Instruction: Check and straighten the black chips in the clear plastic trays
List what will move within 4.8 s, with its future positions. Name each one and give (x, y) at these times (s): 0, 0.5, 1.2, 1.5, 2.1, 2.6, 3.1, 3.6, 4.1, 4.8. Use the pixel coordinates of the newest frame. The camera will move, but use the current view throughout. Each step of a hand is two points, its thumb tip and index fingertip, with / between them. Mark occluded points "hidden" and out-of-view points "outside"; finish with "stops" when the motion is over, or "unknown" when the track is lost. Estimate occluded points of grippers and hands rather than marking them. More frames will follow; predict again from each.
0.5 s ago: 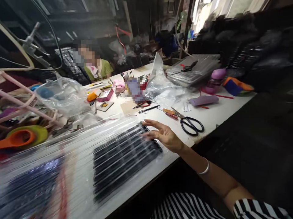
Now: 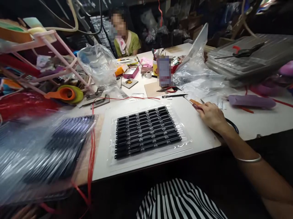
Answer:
clear ribbed plastic tray cover: (84, 140) (40, 153) stops
red-handled screwdriver: (194, 105) (195, 109) (165, 110) (169, 112) (169, 113) (169, 113) (168, 103) (169, 110) (159, 119) (156, 107)
right hand: (198, 109)/(196, 108) (197, 112)/(199, 112) (166, 112)/(165, 113) (170, 113)/(169, 113) (167, 112)/(168, 114) (167, 113)/(167, 115) (169, 108)/(167, 108) (169, 111)/(168, 114) (153, 125)/(152, 124) (144, 113)/(145, 114)

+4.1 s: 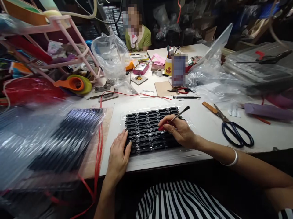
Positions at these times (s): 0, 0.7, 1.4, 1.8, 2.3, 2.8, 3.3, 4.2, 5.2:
red-handled screwdriver: (172, 120) (180, 107) (186, 121) (190, 119) (208, 124) (179, 130) (193, 132) (188, 120) (186, 120)
left hand: (130, 143)/(128, 130) (125, 144)/(122, 131) (116, 156)/(114, 144) (121, 157)/(117, 144) (145, 155)/(141, 136) (161, 156)/(157, 134) (171, 156)/(167, 131) (118, 137)/(114, 128) (112, 145)/(112, 134)
right hand: (165, 125)/(163, 123) (165, 113)/(163, 113) (186, 125)/(184, 120) (188, 121)/(187, 118) (189, 126)/(191, 116) (172, 137)/(170, 138) (194, 131)/(192, 122) (188, 124)/(186, 121) (186, 122)/(186, 119)

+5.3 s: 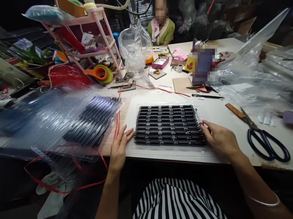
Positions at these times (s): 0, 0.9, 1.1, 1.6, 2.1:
red-handled screwdriver: (201, 122) (198, 123) (194, 123) (202, 120) (231, 124)
left hand: (126, 134)/(126, 125) (138, 137)/(131, 123) (139, 139)/(132, 125) (141, 141)/(135, 125) (147, 141)/(134, 123)
right hand: (203, 125)/(202, 121) (200, 126)/(200, 122) (199, 126)/(198, 122) (203, 123)/(199, 119) (226, 124)/(228, 113)

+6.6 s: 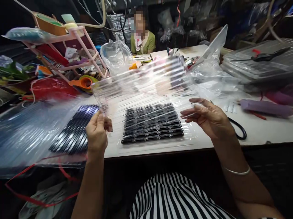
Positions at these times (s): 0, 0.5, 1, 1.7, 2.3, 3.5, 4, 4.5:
clear tray of black chips: (152, 123) (152, 123) (152, 123) (152, 123) (152, 123) (160, 150) (153, 127) (152, 123)
clear ribbed plastic tray cover: (146, 103) (155, 123) (159, 123) (153, 124) (149, 125) (158, 148) (152, 130) (153, 127)
left hand: (106, 114)/(107, 108) (122, 122)/(122, 120) (125, 123)/(124, 120) (129, 126)/(125, 119) (147, 126)/(143, 114) unknown
right hand: (193, 106)/(190, 102) (190, 127)/(189, 119) (196, 121)/(191, 122) (167, 123)/(169, 111) (160, 123)/(160, 108) (203, 149)/(189, 134) (196, 118)/(189, 117) (176, 109)/(181, 116)

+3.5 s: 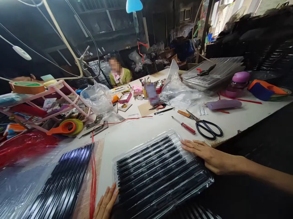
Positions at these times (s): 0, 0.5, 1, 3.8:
clear tray of black chips: (158, 178) (146, 153) (144, 149) (263, 170)
clear ribbed plastic tray cover: (158, 175) (147, 156) (147, 152) (255, 173)
right hand: (199, 158)/(181, 148) (181, 129)/(176, 130) (163, 126)/(170, 131) (287, 142)/outside

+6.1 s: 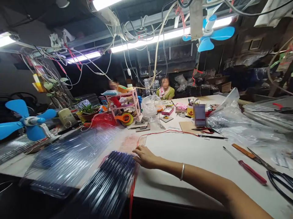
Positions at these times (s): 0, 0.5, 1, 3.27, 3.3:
clear tray of black chips: (108, 186) (107, 191) (167, 189) (186, 174) (186, 174)
clear ribbed plastic tray cover: hidden hidden (172, 183) (107, 154) (110, 153)
right hand: (134, 160)/(132, 156) (129, 165)/(131, 161) (208, 168)/(199, 171) (234, 175)/(224, 166) (233, 175)/(224, 166)

